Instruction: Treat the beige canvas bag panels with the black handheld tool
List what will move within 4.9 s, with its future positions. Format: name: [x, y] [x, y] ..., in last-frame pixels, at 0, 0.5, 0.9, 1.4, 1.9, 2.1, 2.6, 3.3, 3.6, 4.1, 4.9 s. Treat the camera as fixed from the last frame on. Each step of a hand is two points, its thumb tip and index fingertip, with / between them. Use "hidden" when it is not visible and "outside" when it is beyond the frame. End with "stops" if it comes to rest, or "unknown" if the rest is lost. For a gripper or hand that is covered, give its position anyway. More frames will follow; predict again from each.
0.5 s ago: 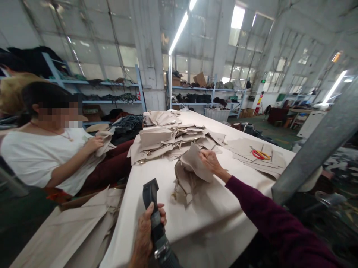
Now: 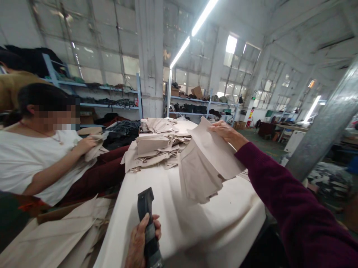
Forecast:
black handheld tool: [149, 226] [150, 229] [150, 225] [171, 238] [189, 247] [177, 249] [176, 249] [153, 259] outside outside [157, 267]
beige canvas bag panel: [199, 194] [207, 207] [202, 209] [210, 221] [215, 243] [214, 247] [211, 248] [204, 249] [201, 226] [194, 230] [190, 253]
left hand: [151, 214]/[156, 217] [152, 214]/[157, 216] [154, 216]/[158, 217] [175, 249]/[183, 246] [193, 253]/[200, 250] [180, 250]/[190, 245] [177, 253]/[188, 247] [153, 255]/[167, 249] outside/[148, 266] outside/[153, 267] [158, 266]/[170, 265]

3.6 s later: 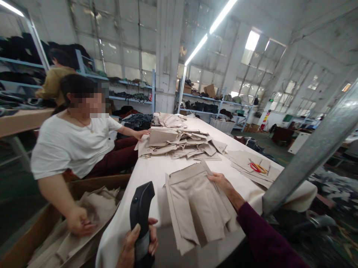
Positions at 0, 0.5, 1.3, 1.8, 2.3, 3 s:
black handheld tool: [141, 223] [145, 226] [160, 224] [156, 229] [154, 229] [139, 233]
beige canvas bag panel: [199, 205] [193, 209] [187, 224] [182, 231] [189, 234] [184, 178]
left hand: [143, 222]/[154, 222] [147, 222]/[157, 224] [161, 221]/[170, 225] [156, 225]/[164, 229] [153, 230]/[164, 230] [142, 234]/[154, 234]
right hand: [207, 177]/[204, 179] [189, 183]/[188, 172] [180, 199]/[183, 194] [178, 207]/[178, 202] [183, 204]/[181, 202] [180, 190]/[175, 187]

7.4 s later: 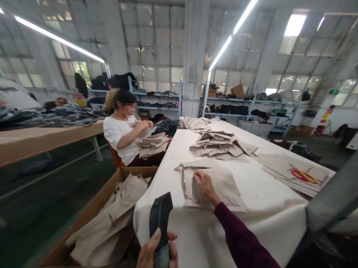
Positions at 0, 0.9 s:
right hand: [192, 173]/[193, 173] [215, 197]/[211, 197]

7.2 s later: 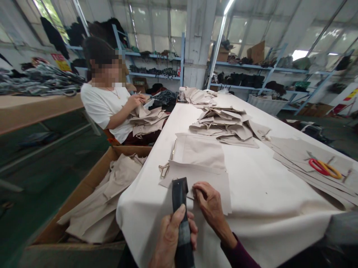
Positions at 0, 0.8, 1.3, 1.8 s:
black handheld tool: [182, 220] [180, 211] [174, 215] [179, 226]
left hand: [185, 203]/[193, 216] [185, 195]/[188, 204] [180, 199]/[184, 208] [184, 207]/[188, 216]
right hand: [198, 189]/[192, 190] [199, 189]/[193, 191] [201, 190]/[194, 190] [237, 183]/[231, 182]

